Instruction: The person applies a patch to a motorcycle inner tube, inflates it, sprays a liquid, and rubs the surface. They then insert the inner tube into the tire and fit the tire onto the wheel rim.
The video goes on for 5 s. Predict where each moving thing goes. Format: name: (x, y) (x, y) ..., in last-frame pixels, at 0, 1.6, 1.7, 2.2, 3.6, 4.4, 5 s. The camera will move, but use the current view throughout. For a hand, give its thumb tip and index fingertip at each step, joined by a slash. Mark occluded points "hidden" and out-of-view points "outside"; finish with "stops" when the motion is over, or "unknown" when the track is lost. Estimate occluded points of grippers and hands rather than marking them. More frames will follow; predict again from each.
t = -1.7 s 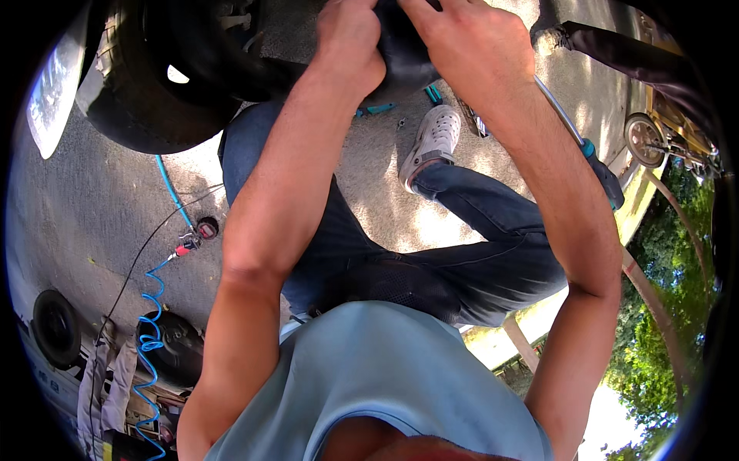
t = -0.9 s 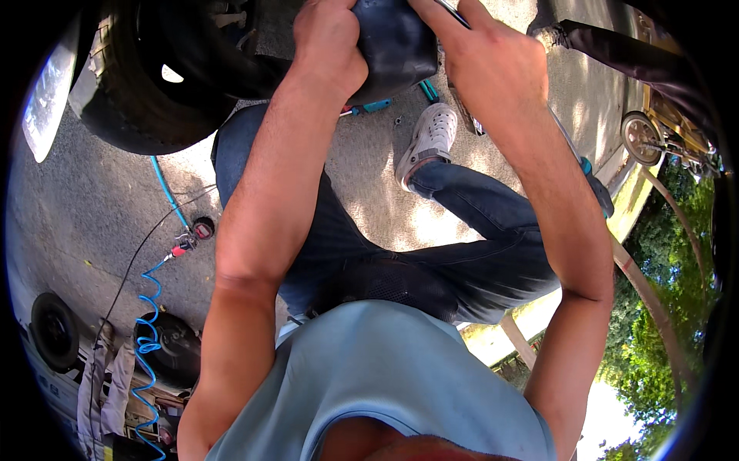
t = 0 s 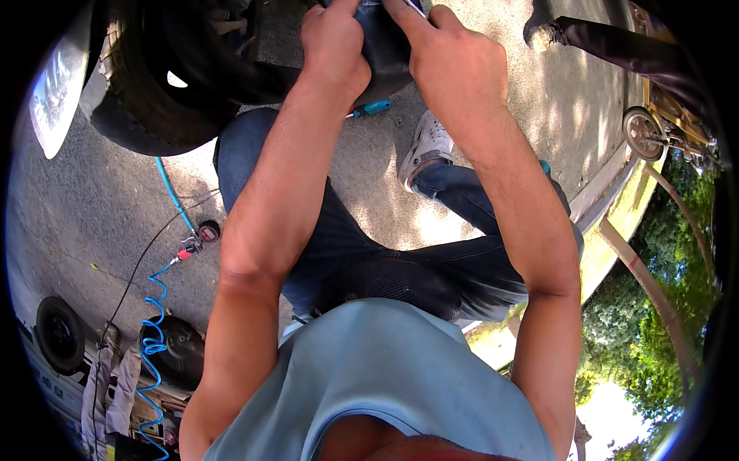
black rubber inner tube: (385, 52) (382, 50) (387, 48) (366, 40) (381, 30) (381, 20) (372, 9)
metal tire lever with teal handle: (544, 168) (441, 110) (443, 117) (434, 120) stops
oval rubber patch: hidden (394, 0) outside (371, 7) (390, 19) (398, 20) (387, 20)
clear plastic patch film: hidden (404, 1) (404, 1) (382, 5) (387, 12) (393, 12) (386, 13)
left hand: outside outside outside (355, 3)/(352, 4) (372, 14)/(367, 10) (384, 22)/(365, 8) (375, 12)/(367, 9)
right hand: (426, 29)/outside (450, 46)/(460, 35) (440, 49)/(448, 37) (411, 58)/(415, 66) (403, 15)/(388, 8) (411, 16)/(397, 8) (397, 18)/(383, 3)

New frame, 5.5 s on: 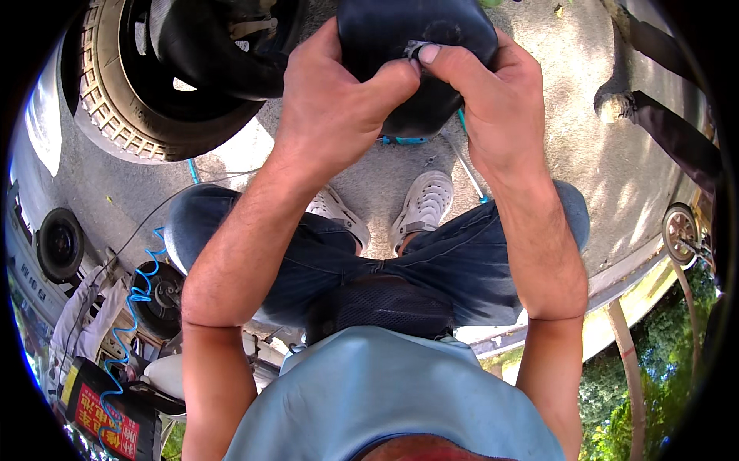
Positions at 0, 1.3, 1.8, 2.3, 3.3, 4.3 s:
black rubber inner tube: (410, 52) (399, 55) (404, 53) (403, 53) (414, 36) (418, 35)
oval rubber patch: (418, 55) (418, 62) (422, 58) (421, 54) (383, 42) (393, 32)
clear plastic patch film: (415, 48) (415, 51) (420, 47) (416, 44) (383, 35) (403, 32)
left hand: (413, 66)/(401, 39) (385, 60)/(393, 39) (395, 64)/(397, 42) (392, 58)/(388, 43) (369, 83)/(378, 56) (375, 62)/(365, 46)
right hand: (435, 53)/(429, 32) (441, 62)/(427, 40) (446, 62)/(431, 35) (438, 69)/(432, 34) (436, 87)/(419, 44) (422, 73)/(433, 5)

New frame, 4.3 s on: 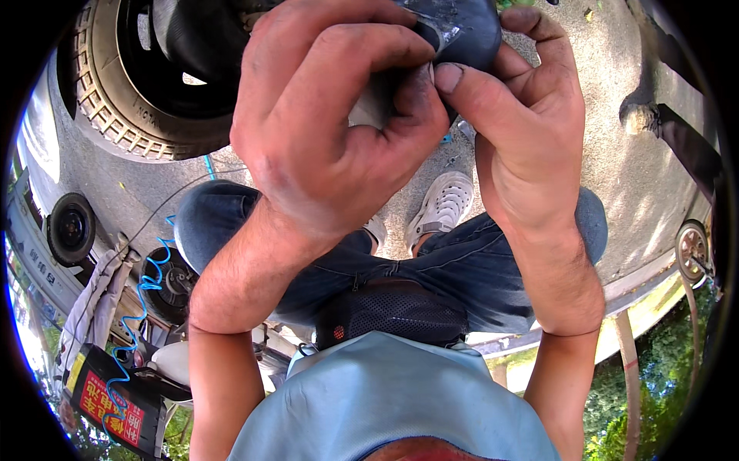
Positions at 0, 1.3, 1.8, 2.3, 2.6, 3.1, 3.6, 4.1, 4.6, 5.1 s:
black rubber inner tube: (456, 40) (426, 65) (426, 45) (424, 42) (464, 37) (447, 33) (415, 2) (384, 4) (395, 44) (391, 41)
oval rubber patch: (427, 35) (429, 48) (468, 17) (465, 13) (478, 13) (476, 3) (409, 16) hidden hidden hidden
clear plastic patch film: (439, 35) (379, 34) (144, 262) hidden hidden hidden hidden hidden hidden hidden
left hand: (405, 68)/(394, 48) (333, 28)/(324, 15) (149, 265)/(148, 247) (144, 218)/(143, 217) (451, 15)/outside (462, 6)/outside (436, 34)/outside (398, 52)/(358, 39) (403, 75)/(384, 56) (372, 42)/(351, 40)
right hand: (459, 86)/(473, 6) (472, 83)/outside (495, 14)/outside (468, 20)/outside (498, 39)/outside (498, 33)/outside (474, 43)/outside (426, 58)/outside (428, 52)/(402, 11) (454, 16)/(430, 1)

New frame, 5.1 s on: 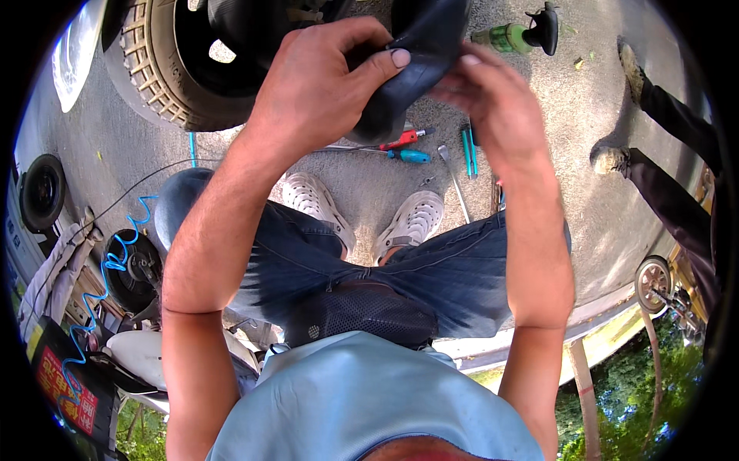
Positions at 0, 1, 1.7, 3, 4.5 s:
black rubber inner tube: (413, 63) (412, 92) (399, 89) (282, 37) (340, 30)
air inflator with gauge and blue hose: hidden hidden hidden (185, 199) (327, 231)
left hand: (399, 61)/(378, 54) (413, 38)/(362, 33) (387, 58)/(335, 63) (419, 69)/(380, 70) (323, 38)/(311, 37)
right hand: (468, 54)/(449, 36) (446, 29)/(420, 12) (427, 155)/(432, 149) (252, 203)/(248, 183) (337, 178)/(329, 194)

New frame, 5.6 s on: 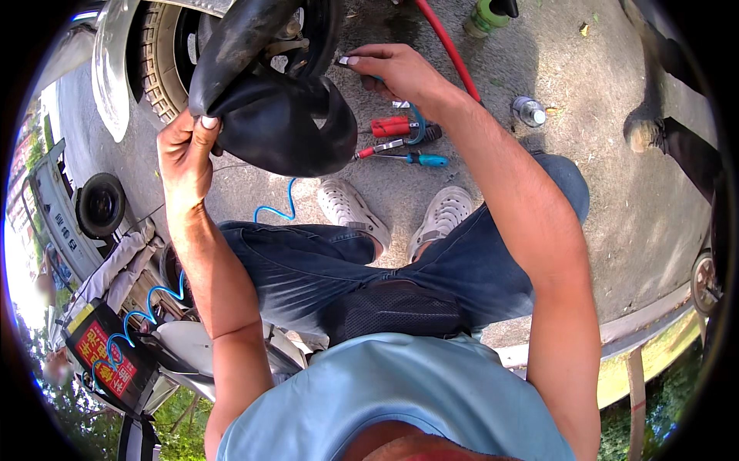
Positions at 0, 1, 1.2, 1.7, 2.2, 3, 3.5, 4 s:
black rubber inner tube: (275, 104) (267, 108) (274, 105) (316, 91) (397, 109) (391, 100) (383, 104) (375, 99)
oval rubber patch: hidden hidden hidden hidden (389, 92) (389, 92) (391, 109) (377, 93)
air inflator with gauge and blue hose: (398, 141) (377, 133) (377, 134) (395, 133) (320, 70) (350, 77) (338, 164) (345, 163)
left hand: (210, 120)/(220, 122) (226, 148)/(225, 154) (241, 146)/(237, 151) (258, 134)/(289, 121) (299, 92)/(287, 57) (328, 66)/(315, 31) (384, 61)/(405, 75) (361, 31)/(403, 48)
right hand: (349, 58)/(347, 59) (325, 66)/(313, 57) (322, 67)/(309, 58) (302, 74)/(299, 64) (309, 79)/(301, 64) (339, 53)/(335, 43) (374, 119)/(363, 102) (371, 182)/(358, 166)

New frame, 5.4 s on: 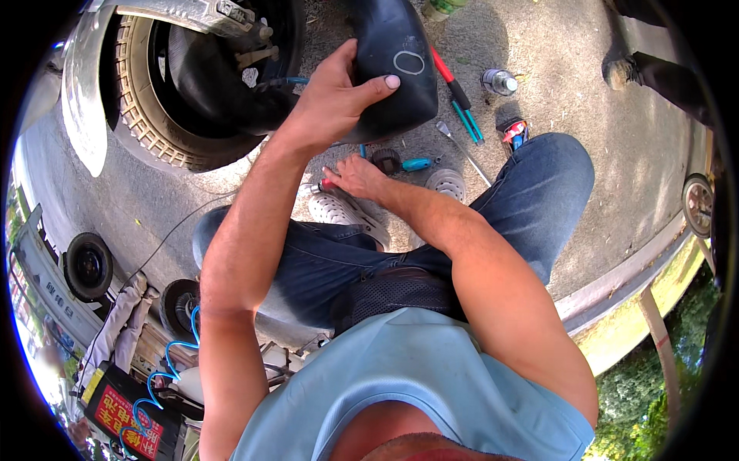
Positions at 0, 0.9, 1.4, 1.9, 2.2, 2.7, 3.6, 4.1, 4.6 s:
black rubber inner tube: (381, 81) (389, 100) (308, 84) (311, 74) (306, 71) (296, 79) (306, 72) (296, 66) (343, 71)
oval rubber patch: (409, 62) (426, 50) (416, 28) (420, 25) (424, 25) (404, 25) (421, 27) (409, 21) (438, 29)
air inflator with gauge and blue hose: (358, 173) (363, 169) (372, 165) (379, 161) (381, 158) (353, 177) (306, 99) stops
green spray bottle with black nozzle: (440, 7) (440, 7) (440, 7) (440, 7) (440, 7) (440, 7) outside (536, 63) (551, 126)
left hand: (399, 80)/(393, 52) (414, 72)/(403, 55) (411, 113)/(388, 65) (410, 117)/(389, 67) (368, 42)/(354, 48) (250, 42)/(214, 47) (393, 55)/(353, 34) (436, 55)/(388, 45) (460, 88)/(435, 67)
right hand: (344, 179)/(328, 169) (344, 178)/(327, 166) (329, 180)/(315, 163) (328, 179)/(314, 160) (330, 168)/(329, 157) (325, 171)/(319, 158) outside (543, 8)/outside (540, 148)/(559, 104)

